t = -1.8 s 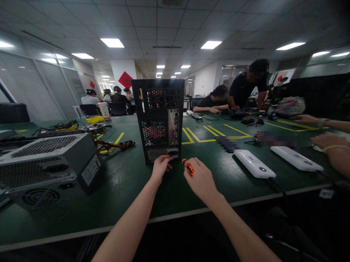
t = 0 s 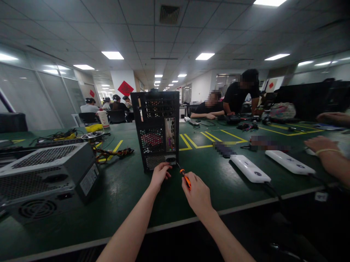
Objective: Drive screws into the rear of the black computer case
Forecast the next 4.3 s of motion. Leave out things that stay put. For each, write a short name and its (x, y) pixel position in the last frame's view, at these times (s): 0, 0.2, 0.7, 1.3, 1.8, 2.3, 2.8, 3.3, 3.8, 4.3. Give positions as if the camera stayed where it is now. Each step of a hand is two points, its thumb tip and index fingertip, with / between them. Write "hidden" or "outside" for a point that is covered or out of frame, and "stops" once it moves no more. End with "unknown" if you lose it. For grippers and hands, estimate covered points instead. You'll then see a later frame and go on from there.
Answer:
left hand: (169, 166)/(170, 164) (169, 166)/(170, 164) (169, 166)/(170, 164) (169, 167)/(170, 164) (170, 164)/(172, 164) (172, 158)/(173, 162) (173, 158)/(175, 162) (176, 162)/(177, 163) (178, 163)/(177, 163) (179, 163)/(178, 163)
right hand: (186, 179)/(185, 179) (186, 179)/(185, 179) (185, 180)/(184, 180) (186, 174)/(187, 173) (189, 176)/(185, 175) (188, 176)/(185, 172) (188, 178)/(185, 172) (189, 174)/(189, 175) (184, 180)/(183, 173) (185, 180)/(180, 179)

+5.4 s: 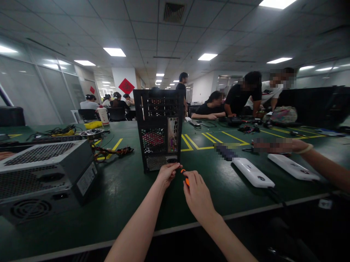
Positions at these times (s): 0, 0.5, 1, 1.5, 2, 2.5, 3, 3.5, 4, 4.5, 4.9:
right hand: (187, 182)/(183, 175) (192, 186)/(183, 177) (190, 185)/(183, 180) (187, 180)/(187, 176) (190, 179)/(188, 178) (187, 183)/(185, 176) (189, 188)/(184, 179) (186, 187)/(183, 177) (186, 186)/(185, 176) (186, 183)/(186, 177) (188, 183)/(188, 177)

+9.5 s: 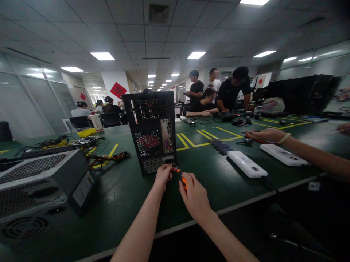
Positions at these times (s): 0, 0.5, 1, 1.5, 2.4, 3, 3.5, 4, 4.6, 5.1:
right hand: (182, 183)/(181, 175) (181, 184)/(180, 176) (182, 183)/(181, 176) (182, 183)/(181, 176) (184, 182)/(185, 174) (185, 176)/(187, 177) (190, 182)/(183, 178) (187, 179)/(185, 174) stops

